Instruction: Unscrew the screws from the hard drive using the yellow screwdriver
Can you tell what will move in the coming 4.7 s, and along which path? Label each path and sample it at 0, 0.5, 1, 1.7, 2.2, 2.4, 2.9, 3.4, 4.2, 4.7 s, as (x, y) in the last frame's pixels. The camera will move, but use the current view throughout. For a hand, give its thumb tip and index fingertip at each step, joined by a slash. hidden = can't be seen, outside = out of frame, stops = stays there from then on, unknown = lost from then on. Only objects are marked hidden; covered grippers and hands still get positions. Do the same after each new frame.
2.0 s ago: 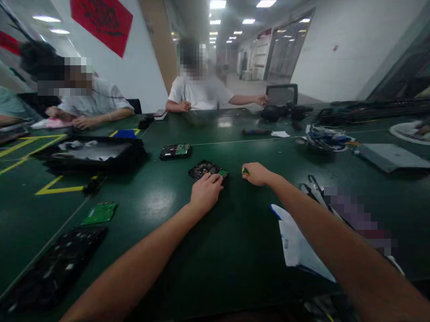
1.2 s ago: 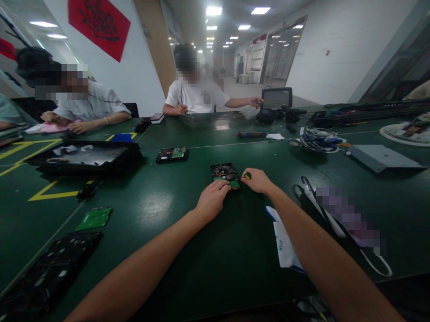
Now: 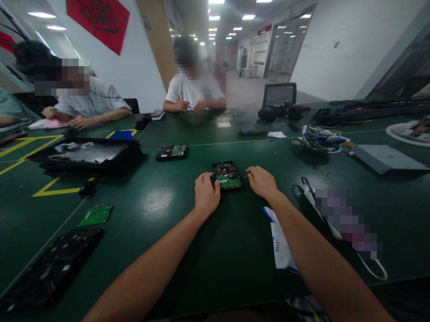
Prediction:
yellow and black screwdriver: (249, 174) (248, 177) (250, 177) (251, 175) (248, 175) (250, 176) (249, 176) (246, 176) (246, 174) (241, 181)
left hand: (217, 181)/(214, 173) (218, 181)/(216, 174) (229, 191)/(227, 180) (225, 189)/(227, 180) (225, 188)/(227, 180) (225, 187)/(227, 180) (224, 187)/(227, 179) (225, 187)/(227, 179) (224, 187)/(227, 179) (236, 191)/(224, 182)
right hand: (249, 174)/(246, 172) (245, 175)/(244, 175) (246, 176)/(245, 178) (249, 173)/(249, 175) (249, 174)/(246, 173) (249, 175)/(247, 174) (247, 174)/(246, 175) (245, 175)/(244, 174) (244, 175)/(244, 174) (240, 180)/(238, 178)

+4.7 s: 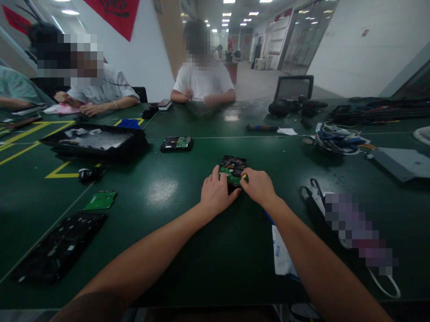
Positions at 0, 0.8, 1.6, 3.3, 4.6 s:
black hard drive with green circuit board: (232, 172) (229, 186) (237, 195) (232, 186) (236, 185)
yellow and black screwdriver: (245, 178) (243, 168) (243, 178) (267, 156) (252, 158)
left hand: (239, 188)/(227, 177) (220, 203)/(220, 182) (226, 211)/(229, 187) (224, 204)/(223, 182) (231, 203)/(232, 179)
right hand: (244, 177)/(242, 175) (239, 170)/(236, 170) (236, 183)/(234, 183) (260, 159)/(269, 142) (246, 164)/(257, 143)

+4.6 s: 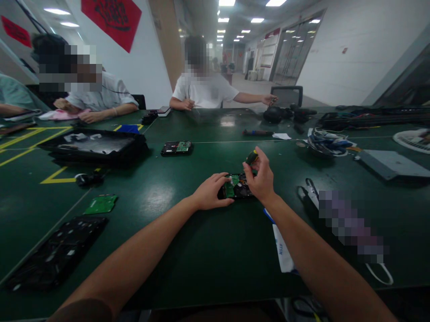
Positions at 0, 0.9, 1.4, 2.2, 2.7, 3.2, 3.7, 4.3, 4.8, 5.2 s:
black hard drive with green circuit board: (237, 186) (236, 186) (237, 186) (237, 186) (237, 187) (236, 187) (227, 182) (230, 174) (227, 171) (227, 171)
yellow and black screwdriver: (251, 159) (247, 160) (251, 158) (249, 161) (248, 160) (245, 161) (230, 153) (226, 151) (224, 149) (225, 147)
left hand: (232, 203)/(233, 180) (233, 198)/(232, 180) (230, 191)/(232, 179) (231, 194)/(230, 181) (232, 204)/(231, 181) (231, 202)/(229, 182) (235, 196)/(220, 183) (233, 189)/(231, 187) (224, 154)/(221, 148) (230, 145)/(229, 147)
right hand: (246, 165)/(256, 145) (244, 166)/(250, 146) (246, 165)/(254, 146) (244, 166)/(251, 148) (245, 166)/(251, 148) (242, 165)/(246, 149) (228, 157)/(228, 145) (224, 155)/(225, 146) (225, 155)/(226, 139) (233, 161)/(239, 155)

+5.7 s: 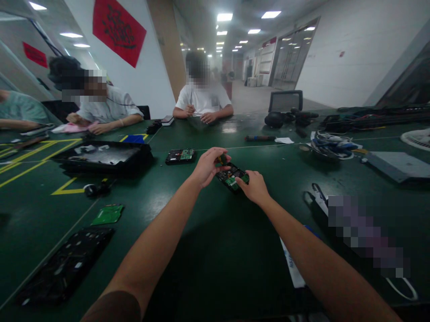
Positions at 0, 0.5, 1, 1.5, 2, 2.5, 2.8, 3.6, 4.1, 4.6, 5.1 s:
left hand: (223, 151)/(226, 152) (220, 151)/(223, 154) (221, 151)/(226, 155) (224, 151)/(228, 155) (225, 151)/(228, 154) (225, 151)/(229, 154) (223, 150)/(226, 154) (223, 150)/(225, 153) (228, 155)/(230, 154) (223, 157)/(229, 153) (227, 160)/(221, 155)
right hand: (237, 177)/(244, 171) (238, 178)/(242, 170) (238, 179)/(242, 170) (238, 181)/(242, 170) (239, 181)/(242, 170) (239, 181)/(242, 169) (239, 181)/(241, 174) (238, 182)/(240, 175) (239, 181)/(241, 175) (239, 181)/(240, 175) (234, 190)/(239, 178)

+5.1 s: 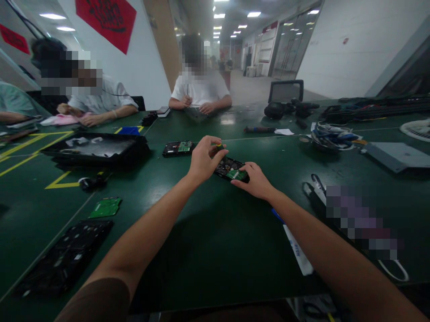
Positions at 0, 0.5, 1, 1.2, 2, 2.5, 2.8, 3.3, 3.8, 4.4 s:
left hand: (227, 151)/(221, 145) (226, 151)/(216, 144) (218, 150)/(222, 142) (227, 152)/(222, 144) (222, 149)/(226, 142) (227, 150)/(220, 144) (221, 147)/(227, 141) (231, 154)/(224, 145) (223, 149)/(226, 141) (220, 147)/(223, 140)

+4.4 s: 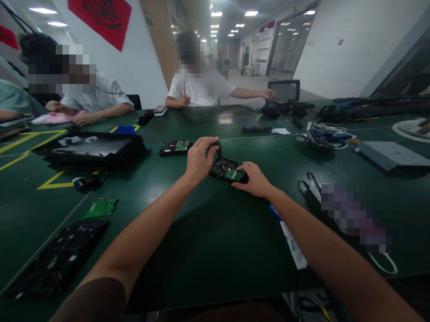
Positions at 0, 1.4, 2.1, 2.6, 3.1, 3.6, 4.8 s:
left hand: (216, 146)/(219, 139) (219, 146)/(223, 140) (222, 149)/(225, 144) (229, 155)/(222, 146) (226, 148)/(226, 143) (223, 144)/(221, 146) (224, 147)/(227, 150)

